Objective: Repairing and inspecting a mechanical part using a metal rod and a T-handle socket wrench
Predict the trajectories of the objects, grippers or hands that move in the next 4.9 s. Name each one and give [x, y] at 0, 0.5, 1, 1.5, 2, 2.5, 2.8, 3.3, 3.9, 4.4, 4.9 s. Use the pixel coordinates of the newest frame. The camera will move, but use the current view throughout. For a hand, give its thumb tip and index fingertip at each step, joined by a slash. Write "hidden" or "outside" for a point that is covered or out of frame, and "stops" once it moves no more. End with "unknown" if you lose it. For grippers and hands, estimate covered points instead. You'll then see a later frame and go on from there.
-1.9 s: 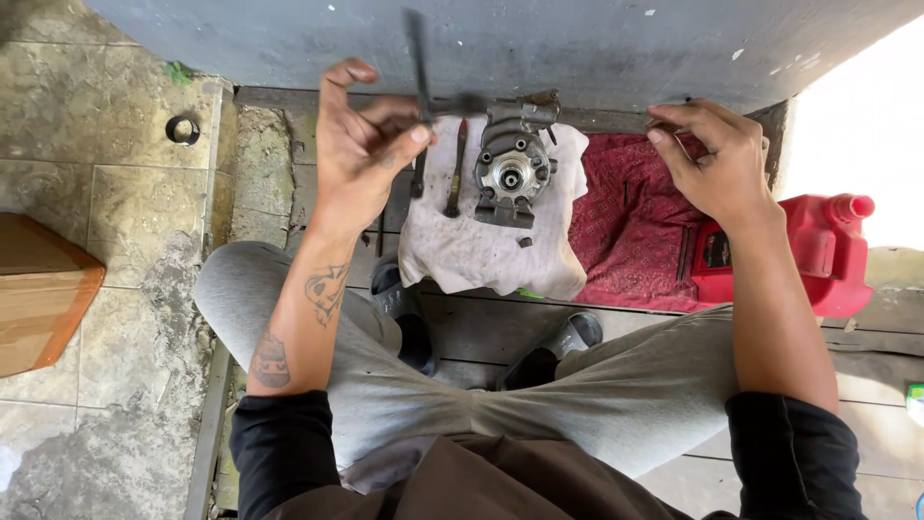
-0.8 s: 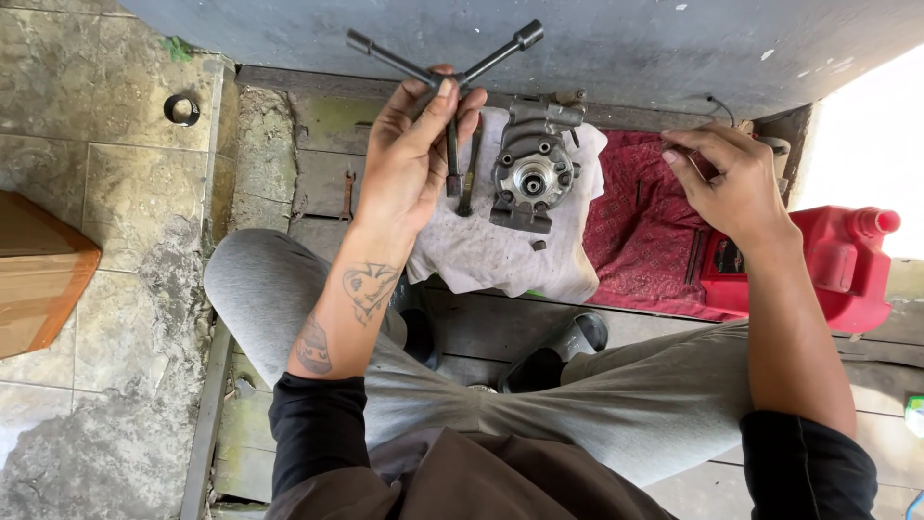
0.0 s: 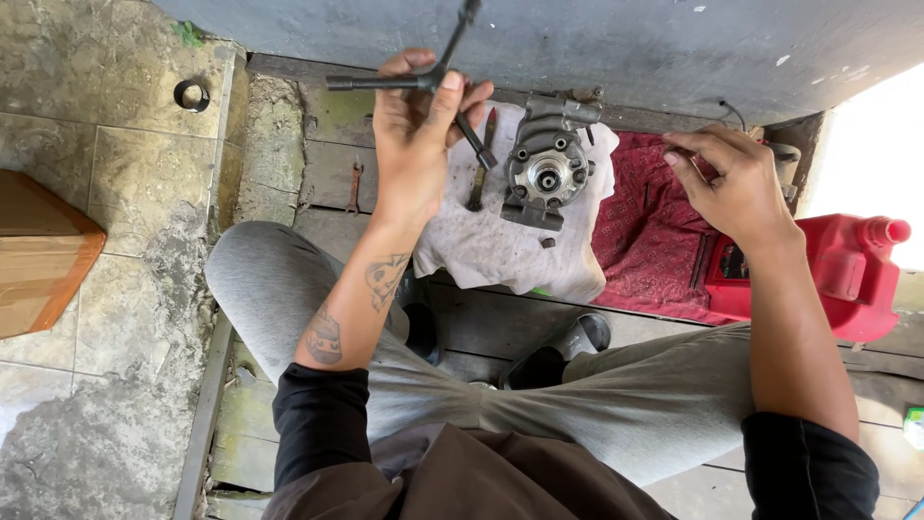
black Y-shaped socket wrench: [435, 81] [450, 84] [443, 123] [455, 83] [455, 100] [428, 87] [424, 92] [501, 190] [532, 214] [556, 218] [557, 214]
grey metal compressor housing: [550, 168] [550, 168] [550, 168] [550, 168] [550, 168] [550, 168] [550, 168] [550, 168] [570, 165] stops
left hand: [451, 86]/[430, 56] [471, 99]/[460, 59] [433, 138]/[449, 117] [460, 113]/[475, 92] [441, 134]/[471, 83] [447, 109]/[454, 51] [434, 102]/[387, 61] [497, 213]/[507, 190] [523, 228]/[539, 206] [524, 211]/[539, 203] [557, 224]/[546, 220]
right hand: [673, 157]/[671, 138] [672, 157]/[670, 138] [669, 156]/[667, 137] [667, 158]/[667, 140] [668, 160]/[667, 141] [667, 158]/[665, 141] [665, 159]/[663, 144] [623, 172]/[615, 156] [589, 191]/[574, 159] [566, 206]/[563, 151] [549, 216]/[567, 127]

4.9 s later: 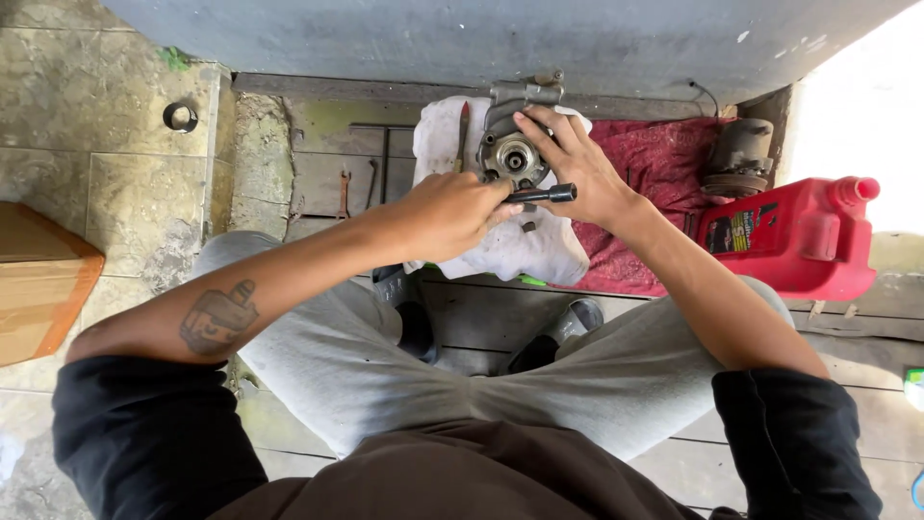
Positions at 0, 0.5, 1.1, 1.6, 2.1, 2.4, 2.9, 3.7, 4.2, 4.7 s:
black Y-shaped socket wrench: [508, 196] [511, 211] [494, 200] [487, 190] [478, 187] [477, 208] [479, 196] [484, 194] [478, 192] [474, 188]
left hand: [507, 205]/[501, 204] [525, 217]/[503, 228] [513, 201]/[501, 223] [498, 201]/[482, 218] [498, 191]/[492, 206] [489, 193]/[475, 221] [487, 192]/[498, 178] [479, 213]/[487, 188] [498, 188]/[495, 188] [480, 167]/[489, 173]
right hand: [508, 202]/[515, 115] [497, 205]/[515, 130] [493, 199]/[516, 127] [496, 201]/[513, 126] [497, 200]/[508, 128] [496, 200]/[506, 126] [499, 198]/[509, 126] [496, 204]/[507, 130] [493, 198]/[503, 124] [477, 176]/[476, 160]

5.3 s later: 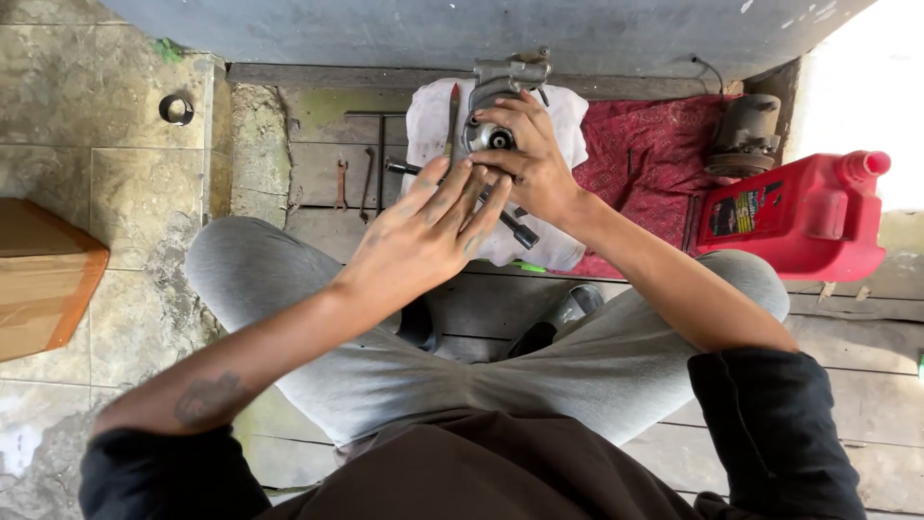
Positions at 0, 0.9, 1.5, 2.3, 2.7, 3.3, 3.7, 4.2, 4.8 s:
black Y-shaped socket wrench: [465, 194] [469, 189] [476, 175] [472, 208] [467, 188] [459, 203] [473, 186] [464, 180] [465, 182]
left hand: [455, 218]/[497, 177] [463, 176]/[446, 109] [460, 183]/[479, 183] [455, 188]/[457, 184] [455, 190]/[472, 190] [440, 217]/[461, 189] [450, 189]/[459, 173] [451, 198]/[478, 175] [469, 195]/[452, 191]
right hand: [473, 176]/[472, 159] [473, 171]/[471, 158] [475, 172]/[471, 147] [506, 164]/[504, 132] [510, 163]/[502, 134] [523, 157]/[501, 131] stops

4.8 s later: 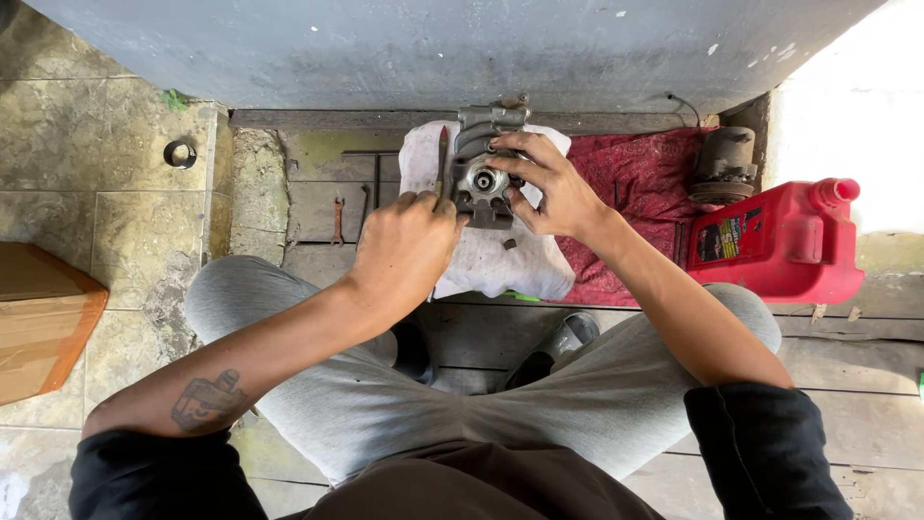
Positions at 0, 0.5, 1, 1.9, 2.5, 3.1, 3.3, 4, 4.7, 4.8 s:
left hand: [457, 224]/[440, 221] [446, 230]/[460, 190] [455, 231]/[437, 209] [445, 242]/[446, 216] [450, 221]/[456, 203] [447, 231]/[445, 219] [436, 225]/[443, 203] [422, 249]/[448, 219] [455, 235]/[457, 200] [450, 239]/[462, 209]

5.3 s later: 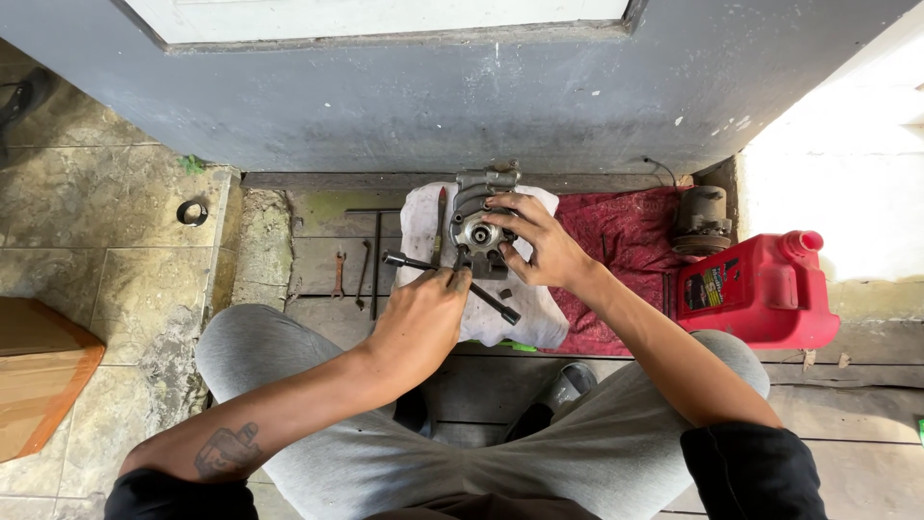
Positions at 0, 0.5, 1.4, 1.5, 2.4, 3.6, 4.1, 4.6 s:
black Y-shaped socket wrench: [456, 274] [459, 254] [460, 276] [463, 273] [453, 278] [452, 275] [463, 262] [456, 273]
left hand: [449, 294]/[462, 279] [447, 254]/[461, 237] [448, 277]/[444, 267] [454, 277]/[445, 266] [432, 290]/[452, 268] [435, 293]/[452, 260] [444, 276]/[449, 234] [435, 297]/[459, 265]

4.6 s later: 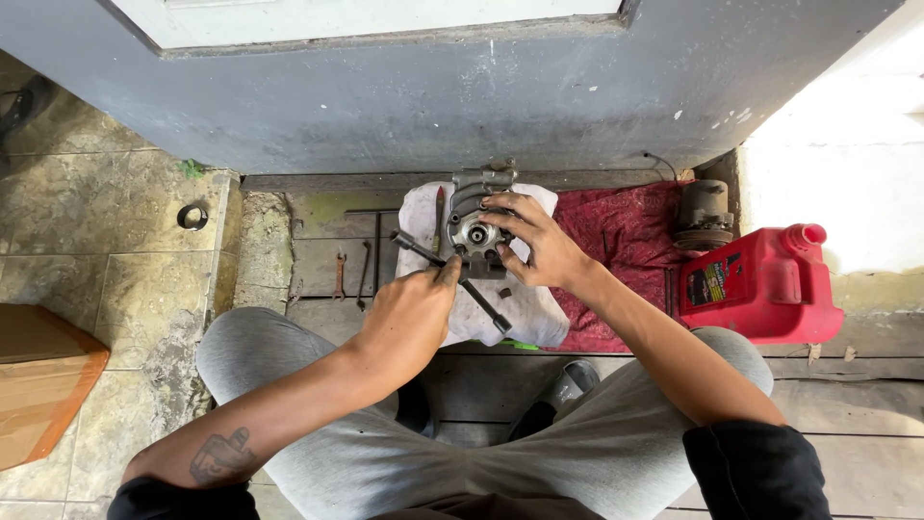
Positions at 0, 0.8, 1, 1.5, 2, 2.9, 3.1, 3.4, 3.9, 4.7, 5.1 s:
black Y-shaped socket wrench: [452, 272] [450, 261] [446, 271] [453, 277] [452, 259] [460, 272] [459, 268] [453, 271] [471, 263] [455, 300] [461, 321]
left hand: [431, 296]/[455, 264] [439, 273]/[455, 265] [447, 285]/[463, 268] [443, 288]/[441, 266] [454, 272]/[455, 243] [448, 276]/[447, 254] [454, 272]/[449, 254] [459, 264]/[465, 249] [468, 274]/[466, 252] [451, 299]/[462, 267] [455, 310]/[470, 285]
right hand: [499, 246]/[481, 219] [499, 246]/[481, 220] [499, 247]/[480, 220] [499, 245]/[482, 220] [500, 246]/[484, 220] [501, 247]/[484, 221] [502, 246]/[484, 221] [501, 246]/[485, 221] [500, 251]/[485, 224] [496, 262]/[487, 229] [493, 273]/[485, 243]

